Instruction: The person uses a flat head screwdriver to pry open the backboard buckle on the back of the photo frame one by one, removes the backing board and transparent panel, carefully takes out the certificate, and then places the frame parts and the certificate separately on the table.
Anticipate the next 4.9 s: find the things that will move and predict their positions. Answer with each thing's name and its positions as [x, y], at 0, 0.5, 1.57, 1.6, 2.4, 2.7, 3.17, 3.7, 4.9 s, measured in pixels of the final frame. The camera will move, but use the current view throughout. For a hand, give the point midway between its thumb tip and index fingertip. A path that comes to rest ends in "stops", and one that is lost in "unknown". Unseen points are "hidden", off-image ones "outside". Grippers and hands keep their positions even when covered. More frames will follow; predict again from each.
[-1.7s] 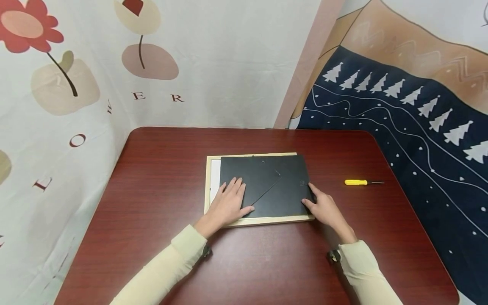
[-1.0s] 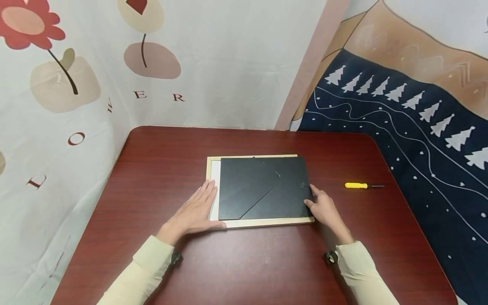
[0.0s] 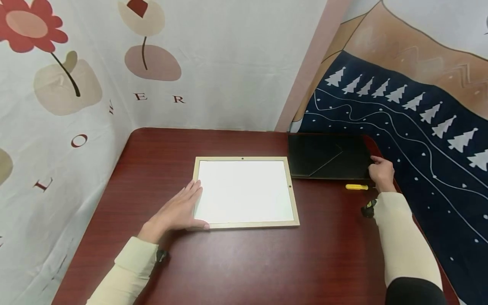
light wooden photo frame: [250, 192] [243, 192] [243, 192] [243, 192] [243, 192] [243, 192] [243, 192] [246, 207] [246, 211]
right hand: [367, 162] [352, 163] [323, 160] [318, 159] [294, 170] [296, 167] [271, 189] [276, 208] [278, 184]

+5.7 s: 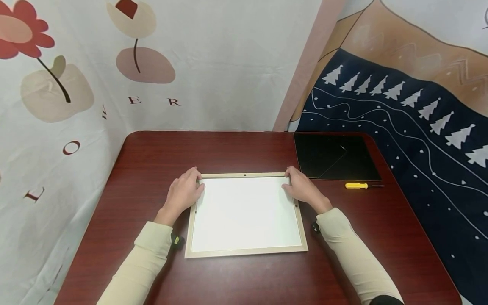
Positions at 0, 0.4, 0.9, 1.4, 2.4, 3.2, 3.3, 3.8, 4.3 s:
white certificate sheet: [246, 212] [244, 211] [247, 209] [262, 144] [246, 148] stops
left hand: [194, 183] [192, 180] [190, 174] [202, 177] [199, 165] [199, 163] [200, 162] [202, 183] [197, 185]
right hand: [277, 181] [279, 182] [287, 198] [298, 152] [276, 142] [269, 160] [269, 160] [269, 180] [273, 182]

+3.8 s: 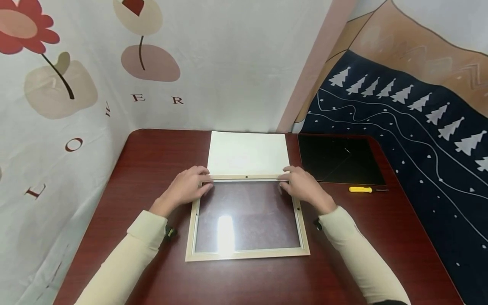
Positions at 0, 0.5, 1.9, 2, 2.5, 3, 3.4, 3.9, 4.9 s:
transparent plastic panel: [247, 216] [247, 216] [247, 214] [247, 214] [248, 213] [250, 210] [251, 208] [258, 185] [168, 156]
left hand: [205, 184] [200, 186] [200, 181] [200, 181] [205, 180] [210, 179] [210, 176] [209, 175] [122, 161]
right hand: [273, 182] [277, 184] [278, 182] [278, 182] [279, 179] [283, 175] [285, 176] [298, 159] [288, 187]

